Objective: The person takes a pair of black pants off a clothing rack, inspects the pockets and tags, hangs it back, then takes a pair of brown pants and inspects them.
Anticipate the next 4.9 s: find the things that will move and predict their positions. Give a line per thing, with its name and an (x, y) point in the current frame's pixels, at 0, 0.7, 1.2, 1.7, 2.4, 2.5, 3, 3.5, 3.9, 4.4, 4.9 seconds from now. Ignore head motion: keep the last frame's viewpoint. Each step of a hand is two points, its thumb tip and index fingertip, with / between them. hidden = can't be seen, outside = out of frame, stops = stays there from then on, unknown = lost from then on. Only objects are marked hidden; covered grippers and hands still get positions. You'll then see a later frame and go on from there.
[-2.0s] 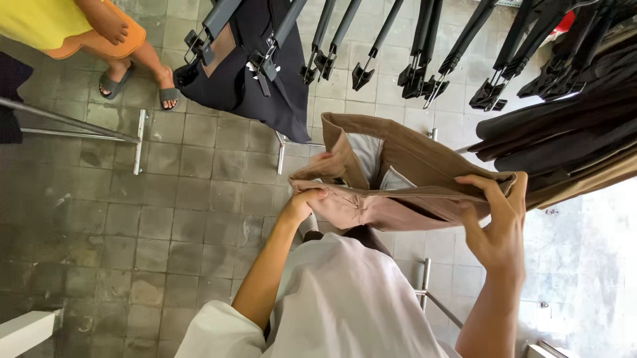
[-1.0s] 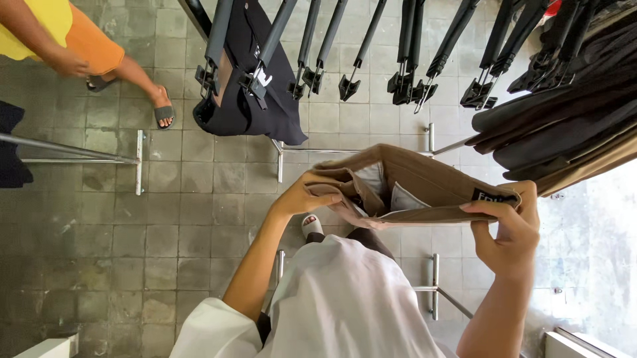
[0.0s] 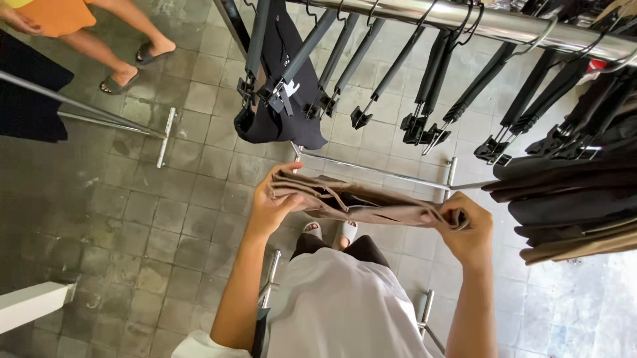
pinkish-brown pants: (363, 202) (332, 194) (279, 193) (248, 193) (240, 194) (242, 197) (270, 203) (310, 216) (325, 221) (310, 219) (290, 213)
black clip hanger: (326, 22) (326, 22) (326, 22) (326, 22) (307, 29) (297, 37) (344, 189) (358, 215) (354, 214) (306, 194) (321, 203)
left hand: (305, 197)/(298, 172) (256, 197)/(255, 192) (220, 203)/(228, 197) (206, 195)/(212, 191) (214, 196)/(220, 194) (220, 194)/(222, 194) (235, 197)/(235, 191) (238, 183)/(243, 180) (264, 191)/(260, 186) (274, 200)/(271, 197) (284, 198)/(280, 197)
right hand: (426, 219)/(440, 219) (431, 212)/(423, 199) (362, 179)/(346, 159) (293, 65)/(314, 88) (297, 80)/(305, 90) (292, 89)/(300, 101) (348, 217)/(344, 201) (383, 237)/(375, 233) (377, 237)/(368, 221) (402, 213)/(411, 224) (304, 203)/(303, 172)

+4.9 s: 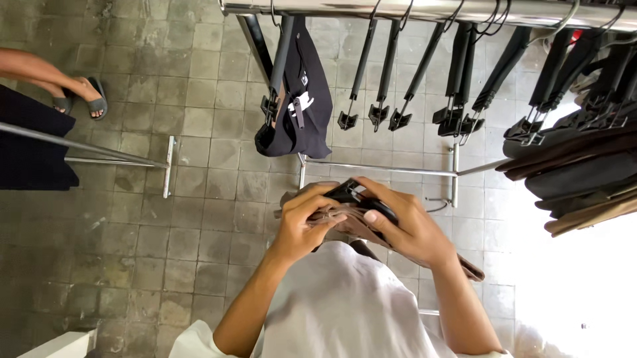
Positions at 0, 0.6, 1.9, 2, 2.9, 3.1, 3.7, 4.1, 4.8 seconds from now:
pinkish-brown pants: (356, 227) (357, 207) (344, 210) (344, 215) (366, 215) (364, 210) (349, 204) (348, 206) (344, 205)
black clip hanger: (388, 212) (427, 204) (402, 203) (401, 204) (398, 197) (384, 190) (350, 168) (351, 178) (342, 169)
left hand: (348, 213)/(342, 213) (333, 207)/(332, 201) (338, 208)/(332, 200) (338, 209)/(330, 201) (327, 213)/(321, 209) (289, 205)/(281, 215) (240, 194)/(241, 203) (239, 197)/(245, 204) (247, 186)/(233, 210)
right hand: (369, 215)/(359, 185) (390, 200)/(393, 175) (351, 209)/(357, 197) (350, 207)/(356, 198) (399, 226)/(409, 219) (519, 217)/(503, 179) (454, 194)/(445, 193) (453, 178)/(455, 189) (443, 208)/(452, 213)

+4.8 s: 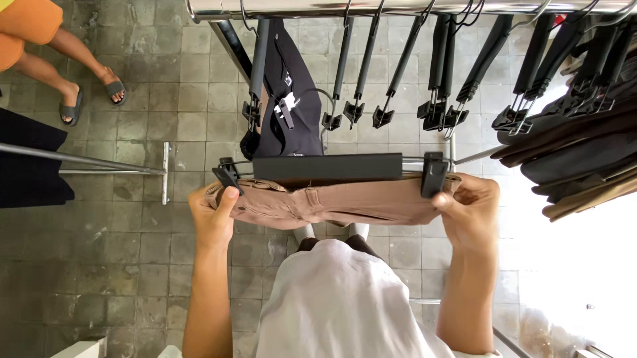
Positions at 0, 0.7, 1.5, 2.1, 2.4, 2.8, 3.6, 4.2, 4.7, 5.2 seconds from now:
pinkish-brown pants: (333, 203) (343, 212) (336, 227) (348, 212) (346, 211) (345, 211) (367, 207) (375, 224) (363, 238) (334, 212)
black clip hanger: (328, 167) (288, 189) (293, 210) (294, 213) (292, 214) (291, 210) (359, 177) (381, 212) (368, 217) (332, 186)
left hand: (235, 189)/(224, 214) (360, 193)/(360, 157) (353, 196)/(346, 183) (362, 200)/(351, 189) (369, 204)/(357, 192) (380, 213)/(365, 193) (279, 195)/(265, 173) (299, 195)/(294, 186) (273, 171)/(272, 164) (258, 136)/(239, 112)
right hand: (434, 200)/(443, 204) (368, 211)/(374, 196) (374, 202)/(383, 198) (371, 208)/(379, 202) (370, 205)/(378, 197) (378, 205)/(387, 200) (448, 205)/(472, 200) (415, 254)/(398, 235) (385, 257)/(365, 228) (342, 228)/(328, 188)

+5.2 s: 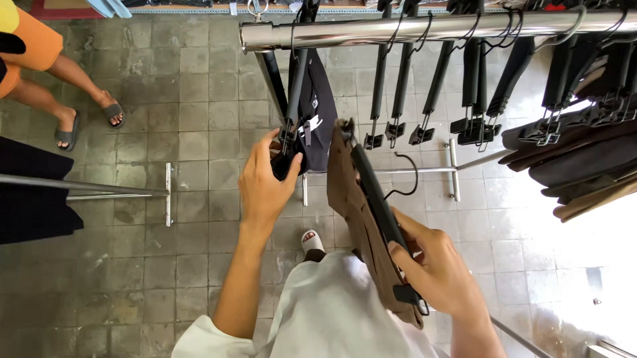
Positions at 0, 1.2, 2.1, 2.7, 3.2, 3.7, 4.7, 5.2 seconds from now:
pinkish-brown pants: (363, 229) (345, 160) (329, 133) (328, 144) stops
black clip hanger: (380, 207) (367, 127) (330, 85) (330, 89) (330, 89) (330, 89) (330, 89) hidden
left hand: (297, 160)/(278, 137) (300, 164)/(289, 144) (316, 163)/(300, 141) (303, 203)/(295, 185) (360, 238)/(359, 251) (407, 247)/(407, 254) (428, 229)/(428, 236) (511, 250)/(505, 256)
right hand: (397, 249)/(376, 209) (362, 165)/(373, 139) (325, 111)/(335, 91) (353, 204)/(352, 196) (433, 280)/(430, 284) (496, 286)/(486, 285) (537, 281)/(530, 281) (628, 258)/(617, 259)

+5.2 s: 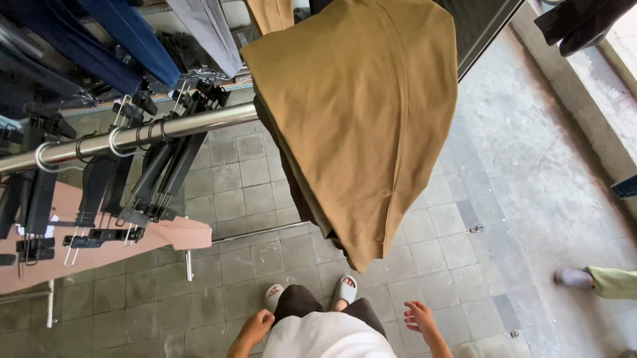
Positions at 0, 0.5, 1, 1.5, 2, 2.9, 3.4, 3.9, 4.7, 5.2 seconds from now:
khaki pants: (358, 114) (358, 114) (358, 114) (361, 122) (366, 125) (356, 121) (360, 122) stops
left hand: (277, 318)/(277, 325) (283, 311)/(286, 317) (311, 244)/(316, 242) (320, 200)/(301, 182) (275, 186)/(305, 170) (249, 159)/(292, 129) (252, 162)/(292, 133) (256, 162)/(296, 131) (288, 146)/(295, 129) (299, 148)/(294, 131)
right hand: (405, 303)/(400, 305) (379, 280)/(373, 288) (434, 193)/(435, 181) (417, 182)/(422, 181) (472, 127)/(407, 145) (412, 162)/(416, 126) (410, 188)/(412, 157) (412, 210)/(411, 184) (406, 223)/(398, 208) (457, 150)/(429, 135)

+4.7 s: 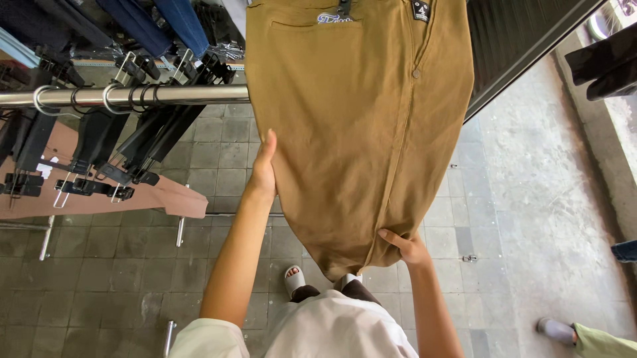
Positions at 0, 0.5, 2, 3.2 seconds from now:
khaki pants: (356, 124) (357, 127) (356, 135) (354, 157)
left hand: (276, 134)/(292, 119) (291, 139)/(291, 121) (299, 156)/(291, 173) (346, 150)/(335, 137)
right hand: (385, 235)/(381, 218) (449, 172)/(424, 152) (414, 192)/(424, 173) (396, 212)/(399, 201)

